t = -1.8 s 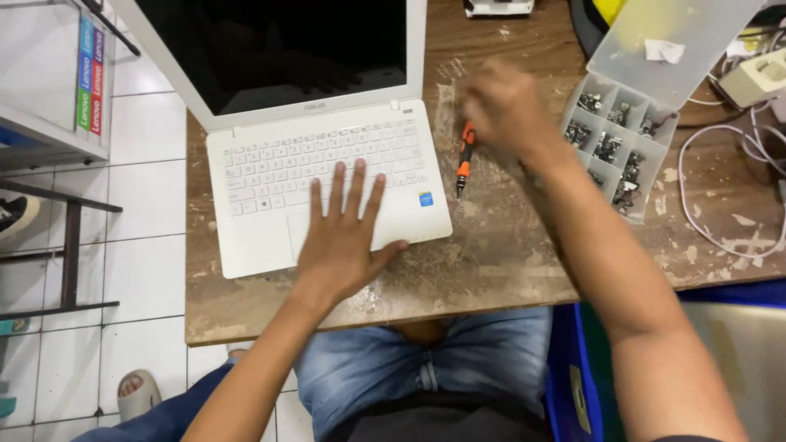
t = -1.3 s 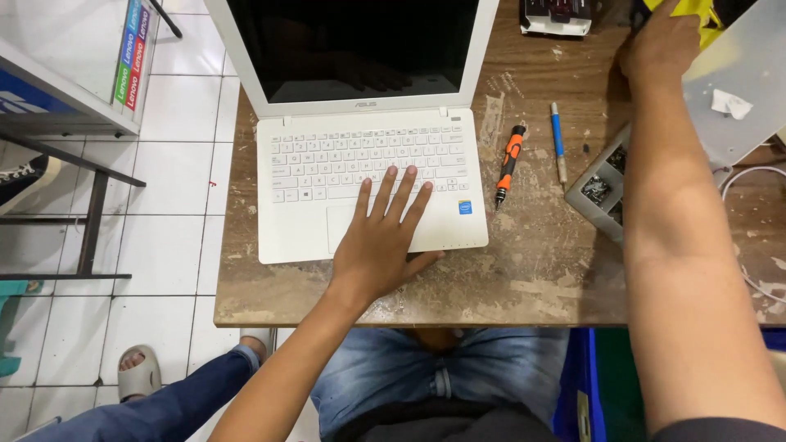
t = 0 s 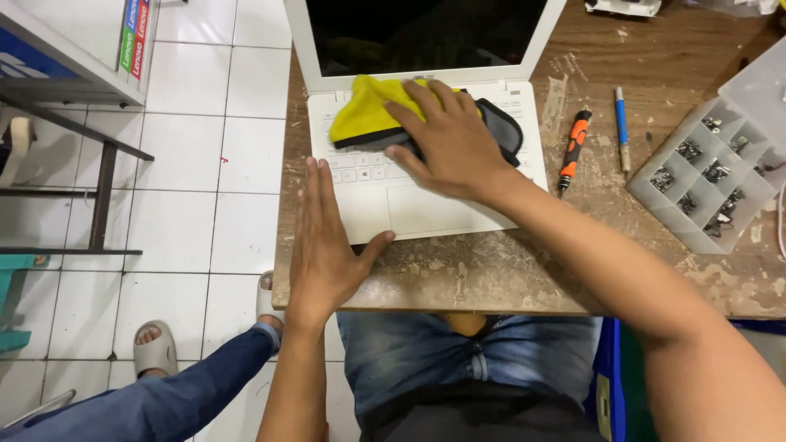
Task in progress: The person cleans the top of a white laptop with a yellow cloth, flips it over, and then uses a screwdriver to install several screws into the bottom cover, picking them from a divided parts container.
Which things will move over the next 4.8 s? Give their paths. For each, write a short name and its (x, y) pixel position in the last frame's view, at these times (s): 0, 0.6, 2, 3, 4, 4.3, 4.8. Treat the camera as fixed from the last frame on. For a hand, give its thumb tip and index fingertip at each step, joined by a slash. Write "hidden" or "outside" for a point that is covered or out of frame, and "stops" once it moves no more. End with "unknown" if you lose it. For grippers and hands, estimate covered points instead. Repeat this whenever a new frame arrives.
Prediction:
white ASUS laptop: (424, 123) (424, 123) (426, 126) (427, 131) (433, 128) (435, 129) (455, 131)
yellow and gray cloth: (418, 120) (464, 162) (529, 141) (456, 108) (428, 214) (549, 188) (656, 106)
left hand: (395, 231)/(318, 162) (391, 246)/(305, 164) (394, 244)/(361, 191) (397, 239)/(323, 167) (381, 250)/(329, 166) (394, 249)/(350, 171) (428, 113)/(418, 28)
right hand: (387, 150)/(386, 105) (450, 188)/(440, 151) (498, 160)/(491, 129) (422, 125)/(413, 95) (390, 242)/(372, 214) (518, 204)/(510, 177) (552, 90)/(576, 59)

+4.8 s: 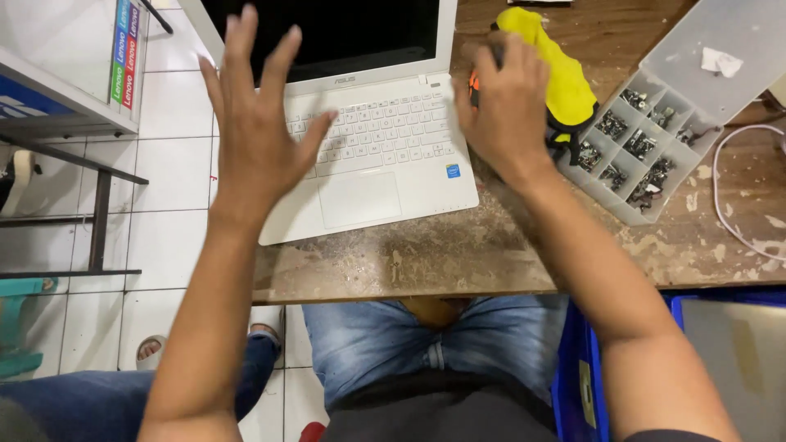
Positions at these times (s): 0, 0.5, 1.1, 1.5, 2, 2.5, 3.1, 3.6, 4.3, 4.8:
white ASUS laptop: (356, 123) (361, 135) (365, 147) (362, 155) (357, 157) (352, 158) (345, 158) (345, 156) (353, 159) (346, 155)
yellow and gray cloth: (553, 83) (550, 75) (550, 75) (543, 86) (544, 70) (425, 142) (309, 186) (407, 131) (350, 163) (299, 215)
right hand: (460, 78)/(474, 47) (463, 95)/(466, 92) (475, 92)/(455, 84) (506, 70)/(525, 33) (595, 41)/outside (421, 122)/(404, 83) (264, 208)/(233, 179) (361, 107)/(351, 73) (311, 171)/(279, 147) (256, 242)/(217, 214)

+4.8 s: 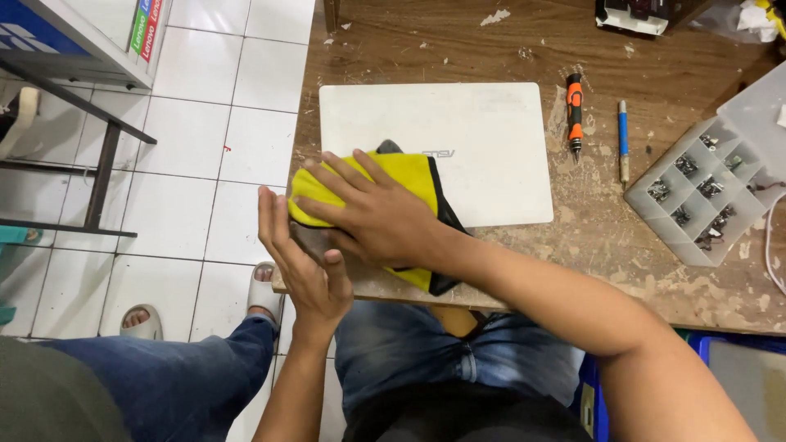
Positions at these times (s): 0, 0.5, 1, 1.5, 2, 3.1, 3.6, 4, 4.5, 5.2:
white ASUS laptop: (435, 155) (437, 157) (440, 154) (440, 155) (447, 139) (441, 176) (438, 175) (442, 174) (436, 171) (429, 180)
yellow and gray cloth: (387, 211) (534, 147) (422, 129) (556, 161) (588, 135) (596, 213) (588, 210) (582, 209) (567, 159) (419, 146)
left hand: (343, 258)/(282, 193) (380, 226)/(331, 179) (383, 227)/(337, 183) (369, 200)/(337, 179) (351, 146)/(332, 127) (353, 222)/(352, 194) (352, 248)/(349, 196) (367, 270)/(349, 198) (404, 247)/(336, 179) (413, 257)/(324, 181)
right hand: (326, 231)/(293, 196) (489, 103)/(495, 67) (350, 115)/(345, 70) (525, 112)/(545, 67) (570, 92)/(628, 39) (566, 214)/(535, 176) (549, 210)/(521, 168) (545, 207)/(528, 162) (550, 135)/(560, 105) (343, 160)/(328, 122)

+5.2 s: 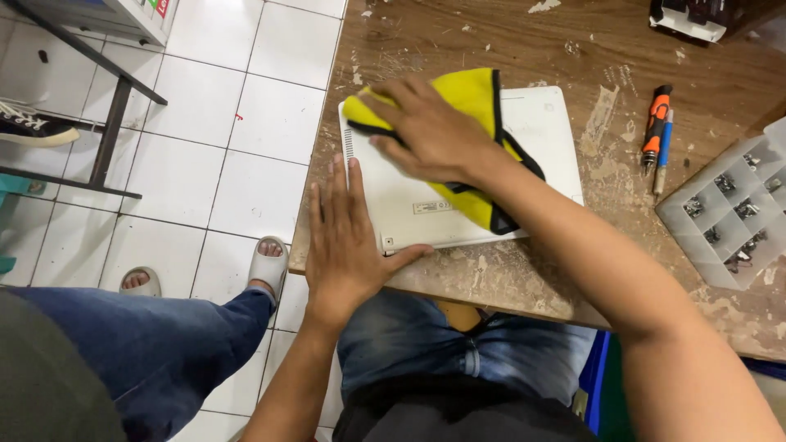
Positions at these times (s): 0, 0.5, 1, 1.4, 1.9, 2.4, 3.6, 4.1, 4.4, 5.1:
yellow and gray cloth: (454, 135) (553, 149) (587, 132) (587, 132) (587, 132) (587, 132) (587, 132) (587, 132) (580, 157) (435, 152)
left hand: (435, 250)/(352, 162) (431, 251)/(381, 174) (433, 248)/(381, 175) (437, 243)/(382, 174) (437, 244)/(382, 176) (436, 246)/(380, 177) (437, 242)/(382, 175) (437, 243)/(381, 174) (432, 247)/(357, 160) (435, 249)/(338, 163)
right hand: (373, 142)/(360, 99) (496, 148)/(477, 112) (446, 125)/(439, 111) (445, 120)/(429, 118) (434, 119)/(437, 123) (448, 102)/(447, 109) (441, 141)/(427, 84) (438, 143)/(426, 107) (518, 109)/(521, 71) (413, 156)/(388, 128)

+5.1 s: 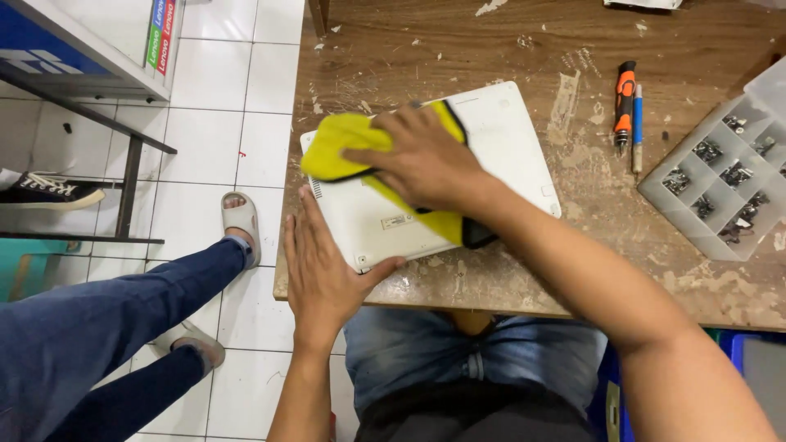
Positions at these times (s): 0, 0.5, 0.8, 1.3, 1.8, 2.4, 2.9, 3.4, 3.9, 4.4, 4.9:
white ASUS laptop: (432, 176) (420, 183) (438, 178) (457, 156) (429, 157) (451, 144) (469, 144) stops
yellow and gray cloth: (399, 166) (527, 115) (668, 68) stops
orange and black screwdriver: (624, 106) (624, 106) (624, 106) (624, 106) (624, 106) (645, 122) (632, 102) (714, 119) (700, 144) (679, 193) (674, 196)
clear divided box of screws: (733, 174) (733, 174) (733, 174) (733, 174) (733, 174) (733, 174) (733, 174) (704, 182) (690, 172) (705, 168) (720, 165)
left hand: (407, 261)/(299, 193) (403, 262)/(312, 193) (393, 249)/(318, 164) (372, 136)/(351, 105) (505, 82)/(505, 54) (564, 108)/(569, 70) (632, 122)/(647, 112) (667, 225)/(648, 207) (656, 235)/(627, 223) (661, 237)/(627, 219) (667, 229)/(631, 217)
right hand: (373, 174)/(346, 151) (506, 103)/(479, 79) (491, 124)/(490, 93) (521, 178)/(531, 138) (433, 267)/(401, 261) (688, 104)/(694, 95) (678, 115)/(684, 101) (768, 131)/outside (756, 151)/outside (734, 187)/(750, 174) (733, 194)/(745, 184)

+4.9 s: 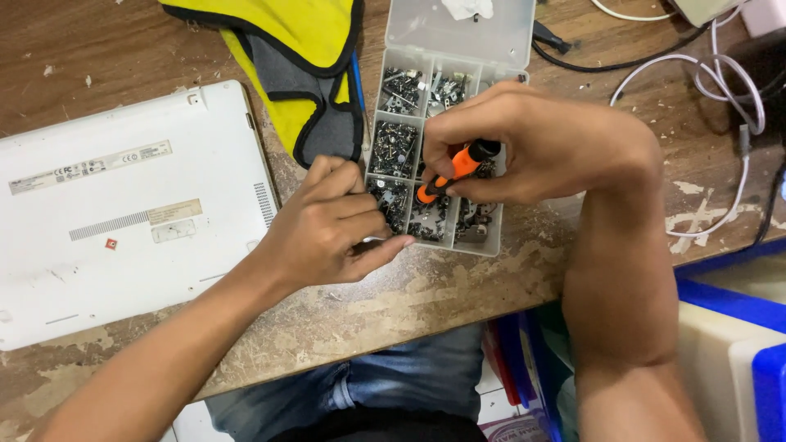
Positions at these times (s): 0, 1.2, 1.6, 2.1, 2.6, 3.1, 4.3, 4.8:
orange and black screwdriver: (456, 172) (497, 130) (490, 126) (492, 121) (497, 118) (485, 114) (470, 166) (482, 114)
left hand: (413, 243)/(382, 233) (422, 214)/(414, 196) (422, 215)/(415, 199) (419, 210)/(414, 197) (415, 204)/(409, 194) (416, 206)/(413, 199) (413, 206)/(409, 195) (437, 224)/(429, 197)
right hand: (451, 192)/(446, 184) (476, 168)/(493, 100) (467, 169)/(483, 95) (470, 162)/(492, 90) (473, 154)/(500, 91) (460, 150)/(488, 92) (462, 184)/(461, 177) (464, 145)/(488, 81)

